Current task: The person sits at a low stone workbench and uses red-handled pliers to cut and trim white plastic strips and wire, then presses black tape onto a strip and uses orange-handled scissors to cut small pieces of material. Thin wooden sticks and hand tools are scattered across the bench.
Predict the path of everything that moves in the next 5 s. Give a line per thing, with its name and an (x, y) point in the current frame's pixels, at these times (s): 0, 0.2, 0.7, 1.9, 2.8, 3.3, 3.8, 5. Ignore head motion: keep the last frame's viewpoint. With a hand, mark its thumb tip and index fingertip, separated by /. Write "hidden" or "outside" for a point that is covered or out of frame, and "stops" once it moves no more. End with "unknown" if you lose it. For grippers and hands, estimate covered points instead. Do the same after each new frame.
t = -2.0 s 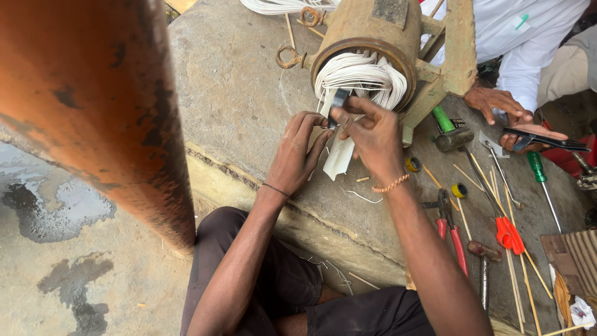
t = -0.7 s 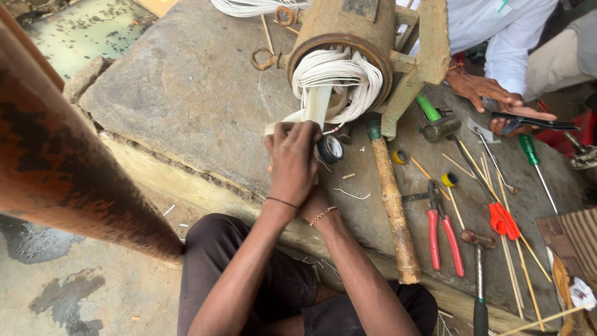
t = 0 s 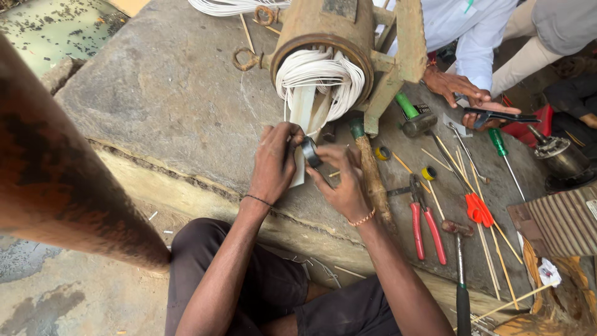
black electrical tape roll: (311, 152) (315, 137) (307, 126) (312, 113) (311, 129) (307, 109) (304, 113) (323, 115)
left hand: (296, 137)/(297, 132) (295, 139)/(293, 128) (298, 141)/(298, 129) (300, 139)/(296, 121) (299, 131)/(296, 121) (303, 137)/(297, 130) (296, 112)/(294, 108) (303, 135)/(299, 129)
right hand: (308, 168)/(319, 144) (314, 144)/(334, 125) (315, 111)/(322, 91) (301, 116)/(318, 102) (308, 148)/(325, 125) (311, 114)/(328, 92) (306, 136)/(310, 131) (327, 122)/(340, 102)

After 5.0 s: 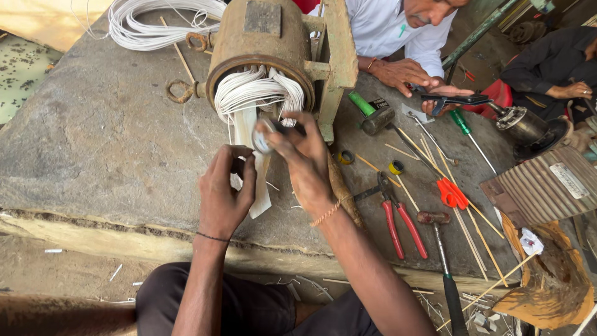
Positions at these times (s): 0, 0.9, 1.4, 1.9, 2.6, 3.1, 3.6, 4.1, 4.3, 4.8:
black electrical tape roll: (266, 135) (255, 137) (267, 155) (256, 120) (257, 141) (271, 129) (266, 122) (263, 143) (263, 146) (263, 114)
left hand: (250, 158)/(245, 153) (250, 148)/(245, 137) (248, 149)/(243, 138) (257, 157)/(248, 148) (249, 141)/(243, 129) (250, 143)/(246, 138) (259, 149)/(255, 133) (249, 141)/(245, 133) (247, 139)/(246, 134) (251, 144)/(246, 136)
right hand: (270, 143)/(282, 118) (265, 152)/(276, 132) (276, 165)/(285, 144) (252, 132)/(265, 104) (260, 131)/(273, 109) (281, 137)/(290, 118) (245, 120)/(261, 113) (261, 149)/(273, 131) (264, 155)/(274, 135) (277, 122)/(283, 100)

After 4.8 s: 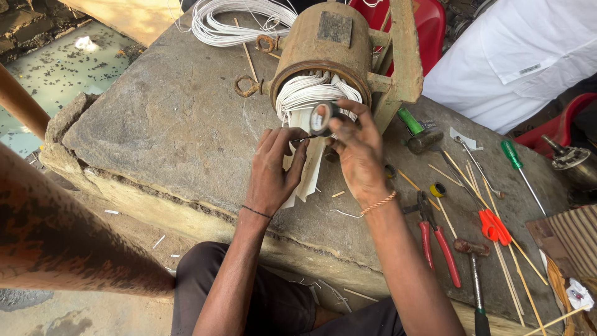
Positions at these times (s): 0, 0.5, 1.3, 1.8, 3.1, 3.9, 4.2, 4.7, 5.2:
black electrical tape roll: (323, 119) (332, 116) (331, 148) (322, 113) (323, 141) (312, 137) (320, 144) (336, 140) (333, 143)
left hand: (306, 145)/(303, 137) (311, 142)/(315, 127) (307, 139)/(308, 135) (318, 148)/(311, 136) (309, 138)/(306, 138) (318, 156)/(314, 143) (310, 147)/(308, 138) (311, 148)/(309, 138) (316, 159)/(314, 145)
right hand: (336, 127)/(343, 107) (316, 113)/(326, 101) (337, 144)/(346, 130) (308, 118)/(332, 105) (320, 148)/(332, 129) (320, 130)/(324, 119) (322, 145)/(331, 132) (349, 134)/(345, 116) (302, 127)/(329, 113)

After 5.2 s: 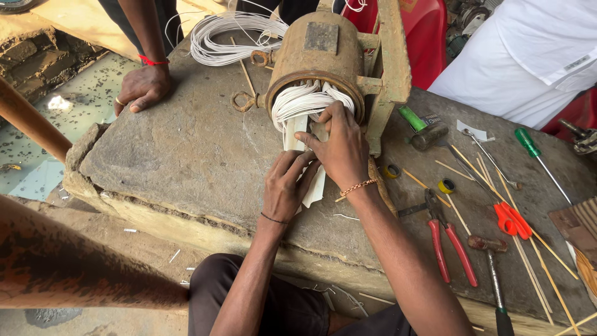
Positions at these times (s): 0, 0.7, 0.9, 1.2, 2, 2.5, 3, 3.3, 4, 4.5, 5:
black electrical tape roll: (331, 147) (328, 151) (328, 128) (310, 136) (323, 132) (315, 148) (331, 157) (341, 164) (404, 210) (442, 238) (437, 242)
left hand: (315, 165)/(312, 152) (308, 151)/(305, 145) (310, 157)/(308, 150) (311, 161)/(309, 149) (313, 159)/(309, 152) (307, 151)/(303, 147) (311, 154)/(307, 155) (309, 154)/(308, 157) (305, 172)/(305, 164) (396, 170)/(403, 158) (437, 189)/(436, 174)
right hand: (299, 135)/(324, 119) (340, 145)/(330, 150) (344, 130)/(335, 128) (308, 135)/(314, 130) (337, 128)/(330, 123) (324, 131)/(331, 134) (320, 152)/(318, 158) (312, 167)/(316, 166) (423, 233)/(428, 229) (427, 228)/(434, 215) (456, 237)/(450, 230)

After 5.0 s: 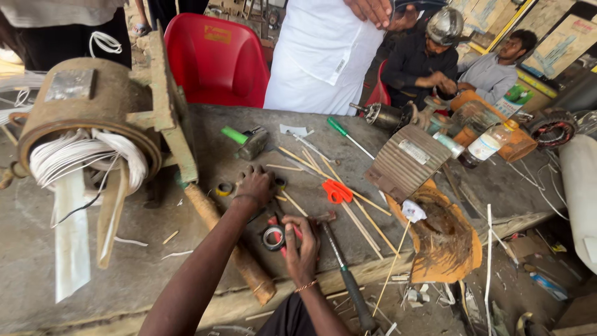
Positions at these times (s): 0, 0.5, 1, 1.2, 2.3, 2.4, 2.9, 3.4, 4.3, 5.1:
small yellow tape roll: (278, 185) (269, 190) (257, 197) (210, 248) (220, 308) (220, 311) (217, 305) (218, 318) (222, 329) (191, 326)
left hand: (277, 188)/(272, 176) (290, 192)/(285, 174) (259, 209)/(259, 186) (219, 265)/(210, 241) (212, 326)/(214, 298) (211, 329)/(214, 300) (205, 324)/(205, 300) (192, 315)/(196, 306) outside/(215, 331) (187, 324)/(188, 325)
right hand: (288, 225)/(286, 221) (293, 229)/(291, 226) (300, 228)/(297, 227) (302, 229)/(300, 226) (227, 317)/(226, 309) (225, 319)/(224, 313) (218, 317)/(222, 308) (224, 326)/(224, 316) outside/(232, 320) (348, 203)/(345, 190)

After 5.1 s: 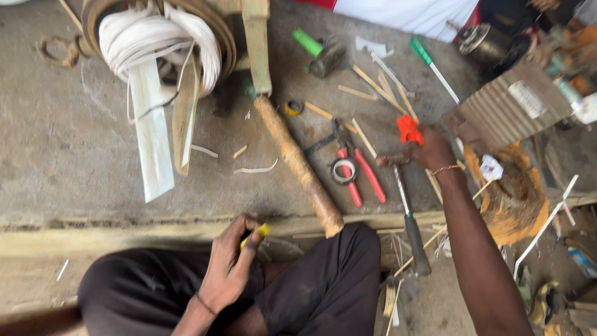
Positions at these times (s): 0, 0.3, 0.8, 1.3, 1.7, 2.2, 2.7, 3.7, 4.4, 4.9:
small yellow tape roll: (254, 236) (248, 236) (244, 228) (252, 245) (254, 249) (256, 247) (260, 251) (263, 242) (287, 247) (303, 245)
orange-handled scissors: (404, 121) (402, 119) (422, 163) (303, 281) (298, 279) (295, 266) (295, 265) (422, 181) stops
left hand: (254, 236)/(253, 236) (254, 228)/(253, 228) (256, 222)/(254, 219) (267, 239)/(264, 234) (270, 247)/(266, 238) (271, 248)/(270, 240) (275, 256)/(274, 246) (277, 236)/(281, 231) (282, 241)/(283, 235) (264, 242)/(268, 234)
right hand: (413, 144)/(414, 129) (403, 137)/(414, 127) (406, 204)/(401, 175) (305, 319)/(310, 276) (295, 318)/(301, 277) (295, 279)/(299, 253) (294, 266)/(300, 242) (414, 206)/(428, 185) (292, 252)/(298, 233) (310, 250)/(306, 244)

